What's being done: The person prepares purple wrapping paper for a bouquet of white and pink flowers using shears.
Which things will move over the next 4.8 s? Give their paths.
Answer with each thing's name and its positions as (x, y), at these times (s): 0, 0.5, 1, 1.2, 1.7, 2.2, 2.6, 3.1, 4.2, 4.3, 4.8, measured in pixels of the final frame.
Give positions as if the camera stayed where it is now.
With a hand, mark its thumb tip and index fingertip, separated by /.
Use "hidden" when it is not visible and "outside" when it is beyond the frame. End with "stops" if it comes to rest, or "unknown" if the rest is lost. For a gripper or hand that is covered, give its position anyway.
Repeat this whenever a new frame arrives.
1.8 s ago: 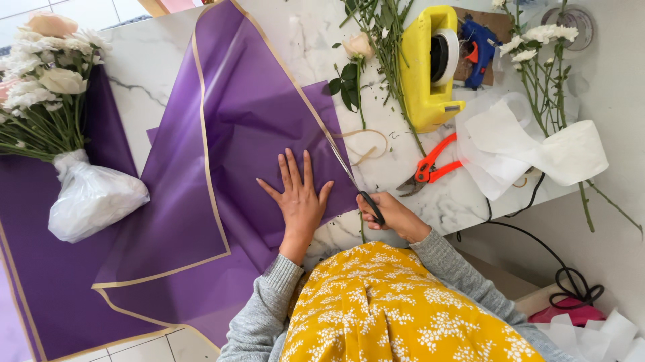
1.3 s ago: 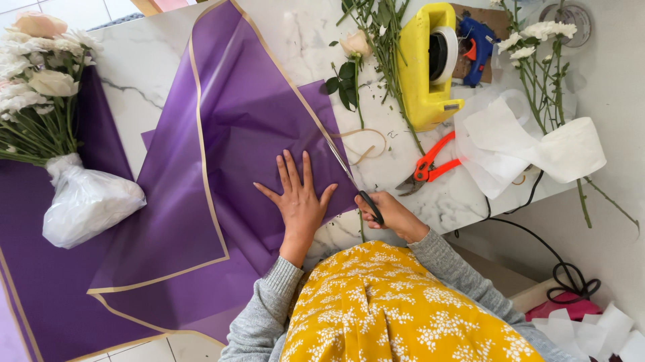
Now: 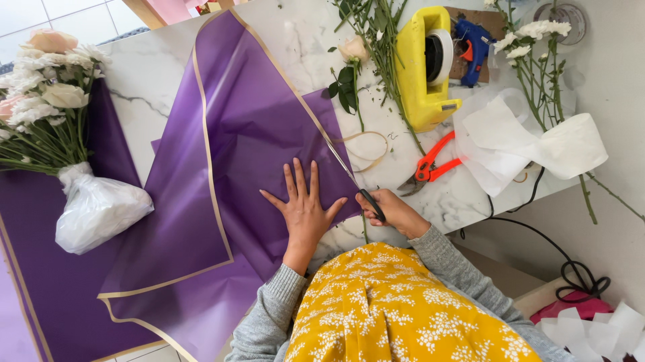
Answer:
black-handled scissors: (360, 189) (358, 186) (365, 189) (370, 192) (383, 202) (376, 195) (376, 191) (379, 189) (374, 189) stops
translucent purple wrapping paper with gold trim: (232, 184) (233, 185) (236, 186) (239, 188) (245, 195) (238, 199) (237, 193) (238, 186) stops
left hand: (346, 202)/(314, 162) (346, 203)/(315, 163) (338, 222)/(322, 184) (315, 206)/(308, 180) (314, 164)/(298, 124) (321, 172)/(303, 136) (366, 239)/(356, 185) (350, 213)/(362, 191) stops
right hand: (354, 193)/(365, 208) (352, 190)/(361, 205) (358, 193)/(373, 206) (364, 198)/(379, 210) (377, 211)/(390, 220) (376, 207)/(383, 217) (376, 193)/(382, 213) (377, 192)/(387, 210) (369, 195)/(379, 211) stops

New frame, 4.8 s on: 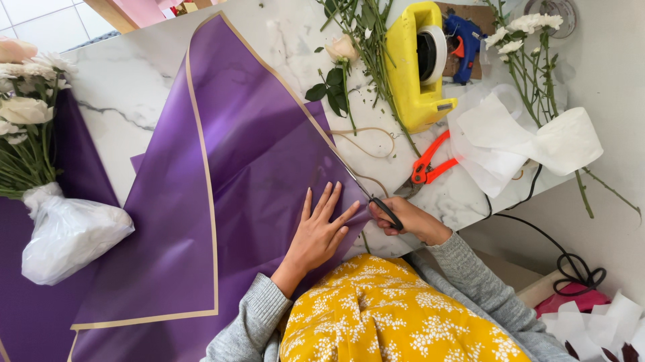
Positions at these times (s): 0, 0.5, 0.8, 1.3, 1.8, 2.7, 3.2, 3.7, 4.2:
black-handled scissors: (370, 197) (370, 198) (371, 198) (369, 196) (369, 195) (366, 188) (364, 184) (359, 180) (363, 187)
right hand: (365, 202)/(376, 219) (365, 204)/(376, 219) (365, 205)/(377, 219) (363, 203)/(375, 217) (364, 200)/(375, 216) (361, 192)/(373, 209) (360, 190)/(372, 204) (354, 184)/(366, 200) (360, 193)/(375, 208)

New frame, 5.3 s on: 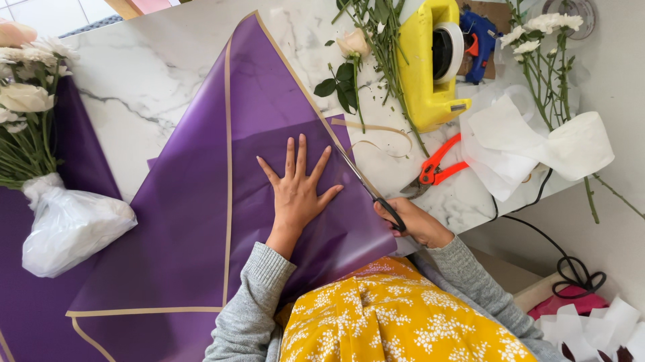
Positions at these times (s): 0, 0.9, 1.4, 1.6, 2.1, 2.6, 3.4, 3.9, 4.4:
black-handled scissors: (376, 197) (375, 199) (374, 196) (373, 195) (374, 194) (372, 189) (365, 181) stops
left hand: (342, 186)/(331, 148) (341, 188)/(332, 149) (341, 189)/(333, 149) (342, 189)/(333, 149) (343, 189)/(333, 150) (342, 190)/(333, 150) (341, 193)/(333, 151) (344, 201)/(336, 160) (346, 207)/(338, 166)
right hand: (371, 202)/(386, 218) (367, 202)/(383, 222) (368, 199)/(383, 217) (369, 198)/(383, 216) (368, 198)/(383, 216) (365, 193)/(380, 210) (361, 184)/(373, 202) (359, 186)/(369, 206) (358, 184)/(366, 202)

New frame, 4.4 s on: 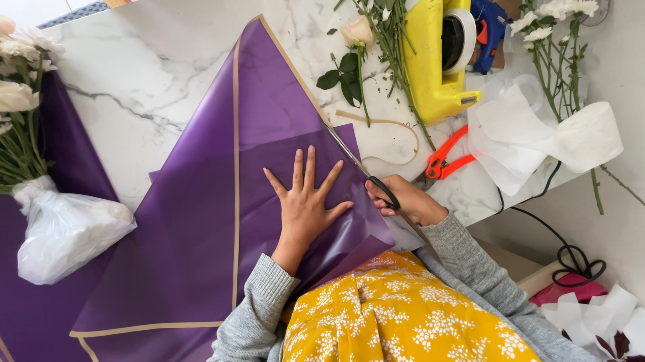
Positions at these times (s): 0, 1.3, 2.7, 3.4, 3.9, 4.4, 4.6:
black-handled scissors: (369, 177) (365, 174) (365, 176) (364, 173) (360, 167) (355, 161) (353, 158)
translucent purple wrapping paper with gold trim: (241, 211) (240, 213) (243, 224) stops
left hand: (352, 203)/(343, 162) (325, 150)/(292, 88) (329, 161)/(303, 100) (331, 165)/(307, 105) (333, 168)/(309, 106) unknown
right hand: (362, 179)/(371, 198) (357, 177)/(366, 196) (359, 180)/(368, 199) (356, 174)/(365, 194) (353, 169)/(361, 189) (348, 162)/(357, 183) (347, 158)/(355, 179)

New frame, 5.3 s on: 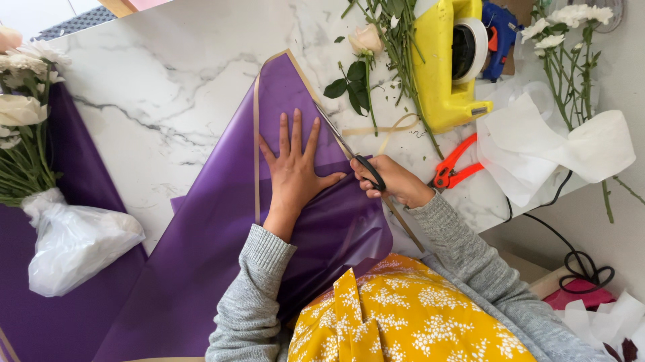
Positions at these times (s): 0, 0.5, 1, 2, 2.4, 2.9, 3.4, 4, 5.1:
black-handled scissors: (356, 157) (350, 150) (347, 144) (341, 133) (335, 126) (330, 117) (326, 111) (362, 100) (461, 114)
translucent purple wrapping paper with gold trim: (252, 238) (249, 238) (250, 235) (254, 226) (253, 225) (253, 225) (254, 227) (245, 231) (279, 217)
left hand: (341, 179)/(319, 119) (340, 179)/(318, 120) (340, 181)/(319, 119) (341, 182)/(318, 121) (342, 182)/(319, 121) (342, 182)/(319, 121) (343, 184)/(319, 122) (336, 168)/(314, 111) (351, 204)/(329, 165)
right hand: (346, 157)/(356, 178) (341, 151)/(350, 171) (340, 144)/(348, 166) (331, 133)/(340, 152) (327, 126)/(337, 148) (323, 119)/(333, 139) (316, 115)/(327, 133) (355, 121)/(360, 124) (419, 134)/(436, 128)

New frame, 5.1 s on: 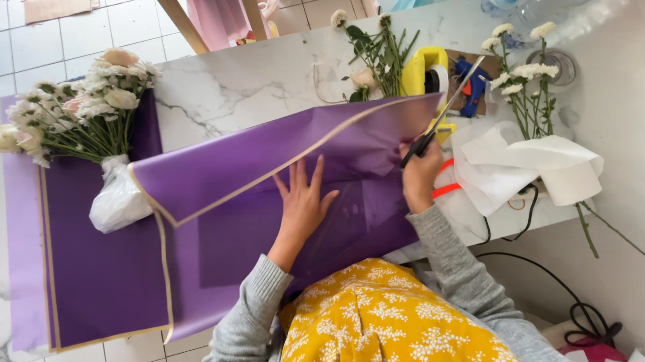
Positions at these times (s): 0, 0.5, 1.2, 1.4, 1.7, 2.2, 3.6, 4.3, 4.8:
black-handled scissors: (431, 131) (427, 128) (422, 157) (390, 168) (380, 162) (356, 172) (385, 204) stops
translucent purple wrapping paper with gold trim: (277, 196) (284, 199) (254, 143) (237, 138) (221, 151) (208, 167) (224, 153) (226, 157) (227, 157)
left hand: (337, 195)/(321, 157) (380, 249)/(379, 202) (290, 209)/(300, 174) (319, 188)/(319, 160) (321, 186)/(308, 156) (334, 181)/(319, 154) (355, 180)/(361, 177) stops
right hand: (398, 146)/(412, 141) (405, 140)/(422, 134) (419, 172)/(427, 165) (388, 185)/(393, 177) (376, 179)/(383, 177) (351, 189)/(362, 186) (385, 207)/(385, 235) (385, 210)/(394, 232) (387, 211)/(395, 232)

